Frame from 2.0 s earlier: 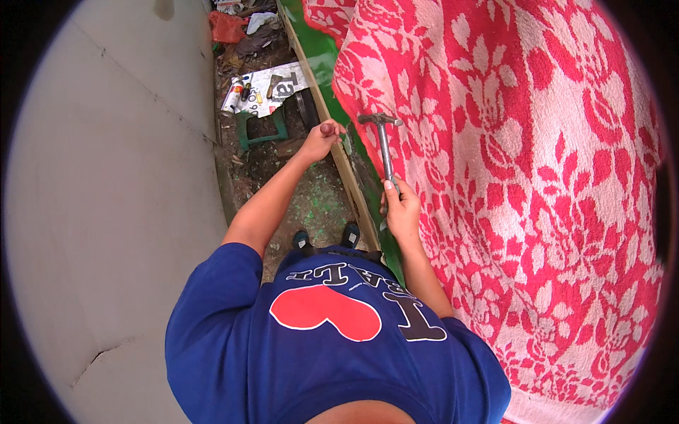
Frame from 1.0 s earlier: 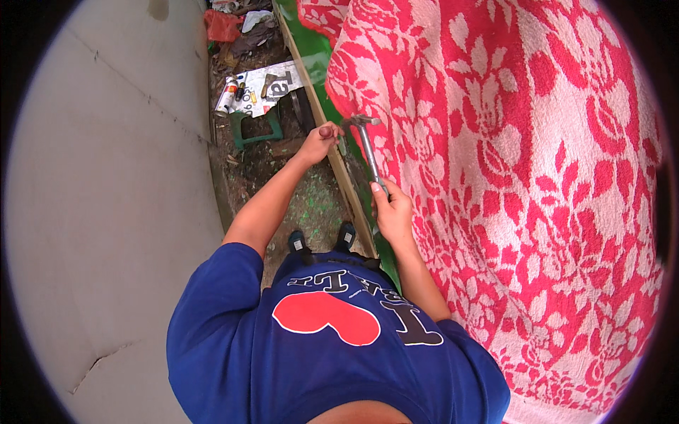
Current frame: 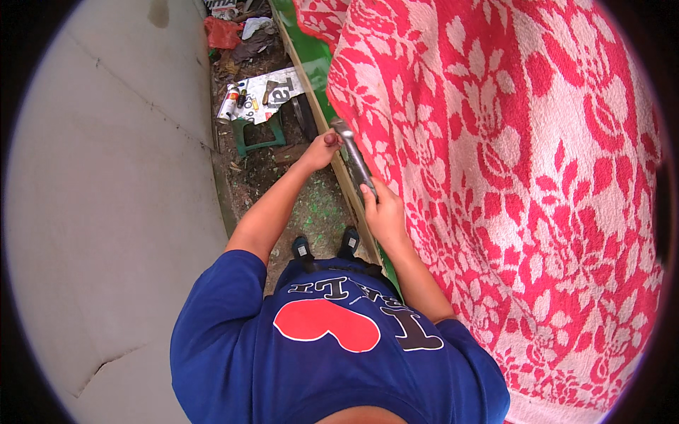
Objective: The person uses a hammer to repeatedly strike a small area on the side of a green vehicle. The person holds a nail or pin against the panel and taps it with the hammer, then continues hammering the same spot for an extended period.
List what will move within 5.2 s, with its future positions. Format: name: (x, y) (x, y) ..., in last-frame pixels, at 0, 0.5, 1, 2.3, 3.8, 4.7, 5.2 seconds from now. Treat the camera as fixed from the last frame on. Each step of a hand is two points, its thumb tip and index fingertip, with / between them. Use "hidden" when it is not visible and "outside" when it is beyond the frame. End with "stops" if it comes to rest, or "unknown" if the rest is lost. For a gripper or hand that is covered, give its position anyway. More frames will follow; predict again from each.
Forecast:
steel claw hammer: (354, 156) (372, 160) (375, 165) (356, 156) (348, 153) (376, 154) (374, 155)
right hand: (366, 185)/(370, 177) (375, 191)/(377, 187) (376, 196)/(377, 193) (366, 186)/(371, 181) (360, 183)/(367, 179) (377, 188)/(378, 187) (376, 188)/(376, 184)

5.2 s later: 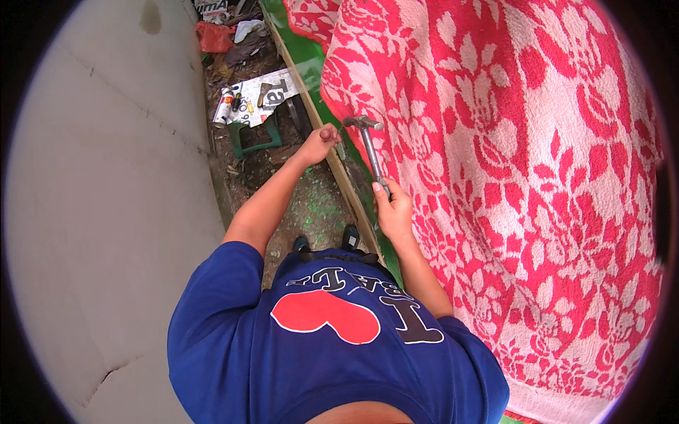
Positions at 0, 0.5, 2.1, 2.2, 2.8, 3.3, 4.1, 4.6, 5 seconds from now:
steel claw hammer: (371, 153) (375, 152) (347, 161) (349, 161) (374, 163) (375, 170) (342, 151) (352, 161) (348, 175)
chisel with reddish-brown handle: (330, 136) (317, 132) (329, 146) (330, 147) (320, 146) (330, 141) (330, 137) (331, 138) (335, 149)
right hand: (375, 185)/(375, 181) (375, 184)/(376, 182) (361, 188)/(365, 185) (362, 188)/(366, 185) (372, 193)/(373, 190) (376, 201)/(379, 198) (353, 177)/(361, 173) (348, 188)/(358, 188) (336, 199)/(344, 199)

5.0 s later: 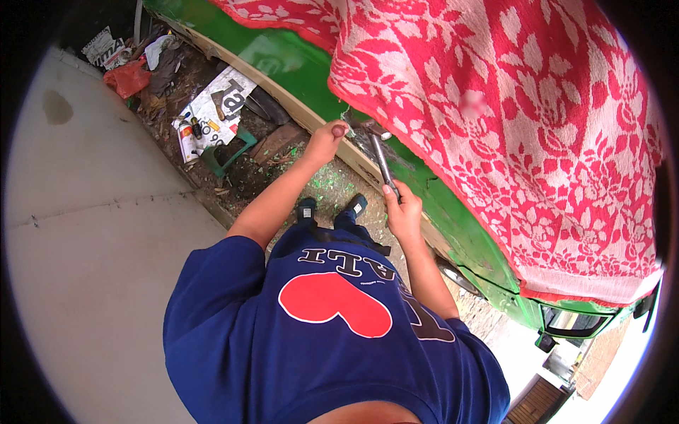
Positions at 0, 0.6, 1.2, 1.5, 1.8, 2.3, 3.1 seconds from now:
steel claw hammer: (381, 158) (365, 149) (379, 141) (381, 141) (382, 146) (392, 150) (377, 151)
chisel with reddish-brown handle: (342, 131) (338, 123) (342, 121) (341, 120) (315, 137) (318, 136) (333, 125)
left hand: (347, 130)/(344, 127) (345, 124)/(343, 120) (348, 123)/(344, 121) (346, 124)/(343, 123) (326, 136)/(326, 134) (332, 133)/(333, 129) (341, 127)/(337, 124)
right hand: (383, 188)/(386, 182) (377, 176)/(382, 170) (381, 169)/(384, 166) (382, 169)/(385, 166) (385, 172)/(387, 170) (394, 179)/(396, 177) (383, 180)/(386, 173)

